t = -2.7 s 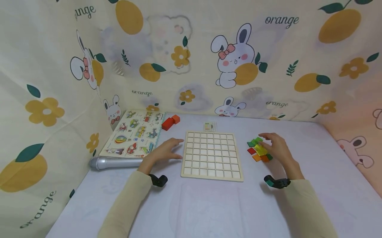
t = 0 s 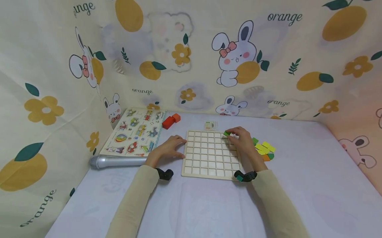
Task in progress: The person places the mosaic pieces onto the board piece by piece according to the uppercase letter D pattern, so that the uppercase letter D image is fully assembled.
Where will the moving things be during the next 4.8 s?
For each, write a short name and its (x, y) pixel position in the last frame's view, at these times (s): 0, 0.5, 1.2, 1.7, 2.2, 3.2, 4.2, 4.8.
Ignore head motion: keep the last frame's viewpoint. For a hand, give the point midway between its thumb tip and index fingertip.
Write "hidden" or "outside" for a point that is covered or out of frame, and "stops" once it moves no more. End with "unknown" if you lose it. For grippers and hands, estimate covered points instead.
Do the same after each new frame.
light green square tile: (227, 134) (204, 140) (197, 139) stops
light green square tile: (255, 141) (255, 141) (255, 141) (255, 141) (255, 141) (255, 141) (255, 140) (235, 134)
right hand: (230, 134) (208, 138) (202, 139) (202, 139) (206, 137) (255, 134) (258, 139) (238, 134)

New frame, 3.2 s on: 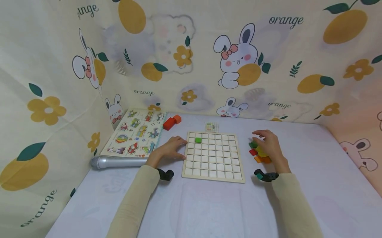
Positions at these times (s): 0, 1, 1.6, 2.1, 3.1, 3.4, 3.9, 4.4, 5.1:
light green square tile: (255, 143) (255, 141) (236, 136) (212, 139) (205, 140) stops
right hand: (256, 136) (259, 141) (239, 135) (214, 140) (209, 141) (216, 138) (243, 139) (264, 143) (270, 146)

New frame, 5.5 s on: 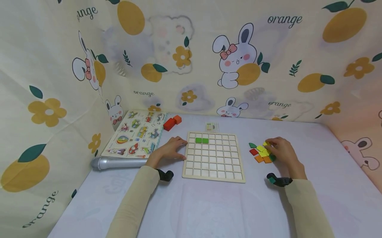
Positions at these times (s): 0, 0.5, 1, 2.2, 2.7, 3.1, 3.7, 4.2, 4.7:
yellow quarter-circle tile: (267, 144) (241, 137) (215, 140) (212, 141) stops
dark green quarter-circle tile: (252, 145) (252, 145) (252, 145) hidden (252, 144) (252, 144) (244, 139) (226, 143) (220, 146)
right hand: (269, 144) (245, 137) (220, 140) (235, 137) (255, 143) (254, 145) (246, 141) (227, 145) (221, 147)

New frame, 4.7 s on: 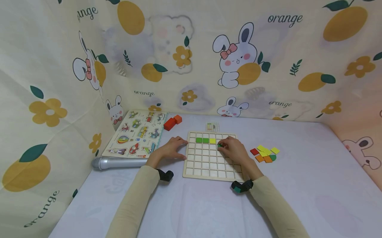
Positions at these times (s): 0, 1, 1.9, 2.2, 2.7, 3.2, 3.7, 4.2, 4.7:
red square tile: (254, 152) (254, 152) (254, 151) (254, 151) (234, 150) (221, 153) stops
right hand: (221, 146) (227, 145) (257, 152) (256, 152) (236, 151) (224, 154) (225, 155) (231, 151) (259, 152)

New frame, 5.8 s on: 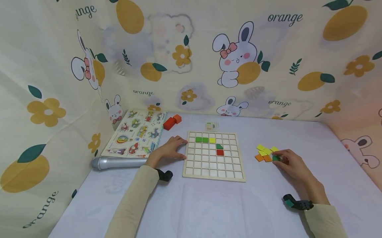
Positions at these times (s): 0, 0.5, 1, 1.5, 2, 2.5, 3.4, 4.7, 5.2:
dark green quarter-circle tile: (275, 158) (271, 156) (236, 158) (223, 159) (222, 160) stops
yellow quarter-circle tile: (263, 153) (263, 153) (263, 153) (263, 153) (263, 153) (263, 153) (263, 152) (261, 151) (241, 150)
right hand: (277, 159) (273, 156) (238, 159) (226, 161) (225, 161) (226, 159) (266, 152) (264, 152) (243, 152)

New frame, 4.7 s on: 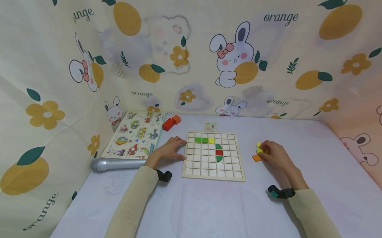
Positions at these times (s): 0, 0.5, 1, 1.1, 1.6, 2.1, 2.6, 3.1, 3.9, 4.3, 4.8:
yellow quarter-circle tile: (260, 151) (240, 150) (213, 166) stops
orange square tile: (257, 158) (257, 158) (257, 158) (257, 158) (257, 158) (257, 158) (256, 158) (256, 157) (255, 159) (247, 156) (214, 162)
right hand: (263, 151) (242, 151) (216, 167) (216, 167) (216, 168) (217, 164) (244, 155) (258, 158) (257, 160) (249, 156) (217, 162)

